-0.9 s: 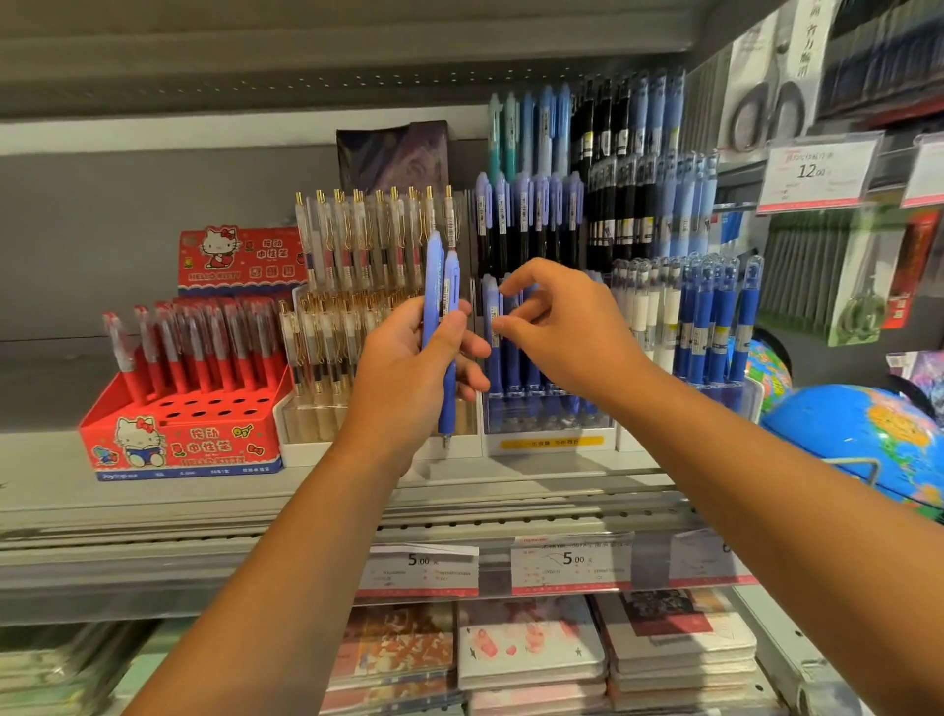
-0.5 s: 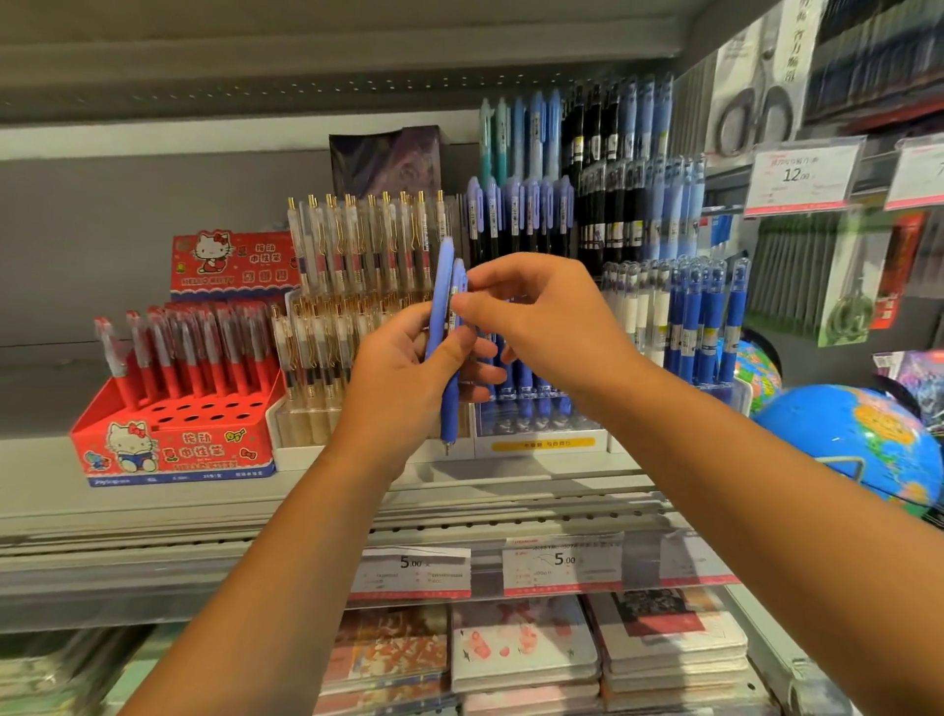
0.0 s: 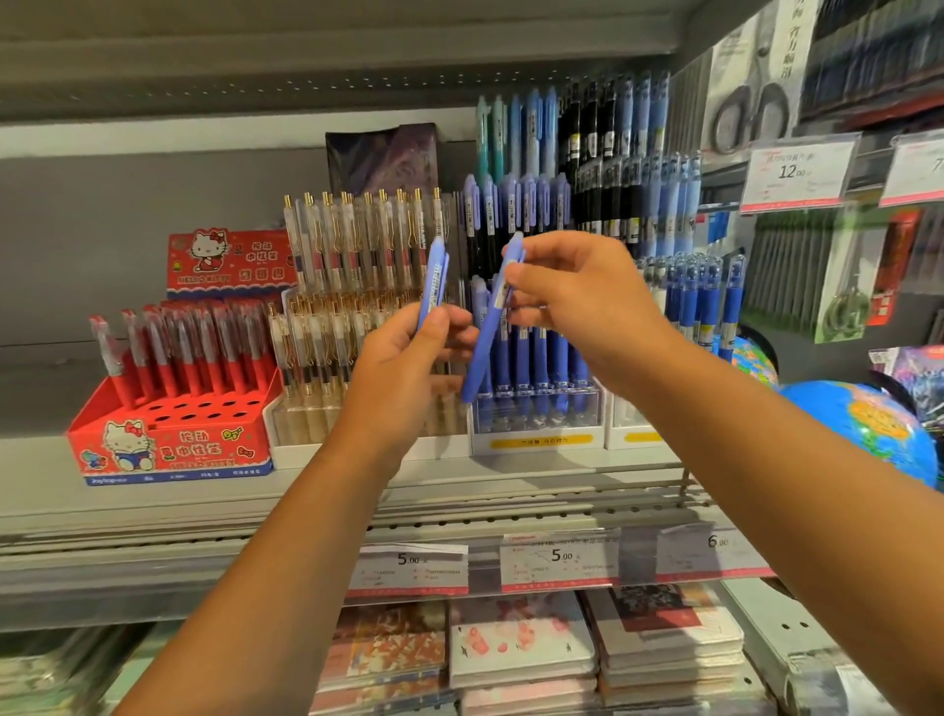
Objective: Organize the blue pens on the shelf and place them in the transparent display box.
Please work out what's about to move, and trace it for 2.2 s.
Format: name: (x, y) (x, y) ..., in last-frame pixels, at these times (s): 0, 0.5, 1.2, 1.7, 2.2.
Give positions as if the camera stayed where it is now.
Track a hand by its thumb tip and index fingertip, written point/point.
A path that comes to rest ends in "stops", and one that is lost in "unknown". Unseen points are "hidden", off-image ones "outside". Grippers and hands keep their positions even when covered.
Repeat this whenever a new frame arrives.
blue retractable pen: (491, 319) (512, 317) (522, 348) hidden hidden
blue retractable pen: (428, 317) (416, 330) (462, 320) (503, 320) (528, 338)
left hand: (440, 308)/(472, 324) (418, 317)/(443, 295) (461, 319)/(472, 305) (500, 336)/(481, 296) (496, 375)/(476, 262)
right hand: (510, 269)/(502, 263) (519, 266)/(520, 246) (511, 281)/(512, 271) (504, 270)/(514, 239) (521, 286)/(533, 257)

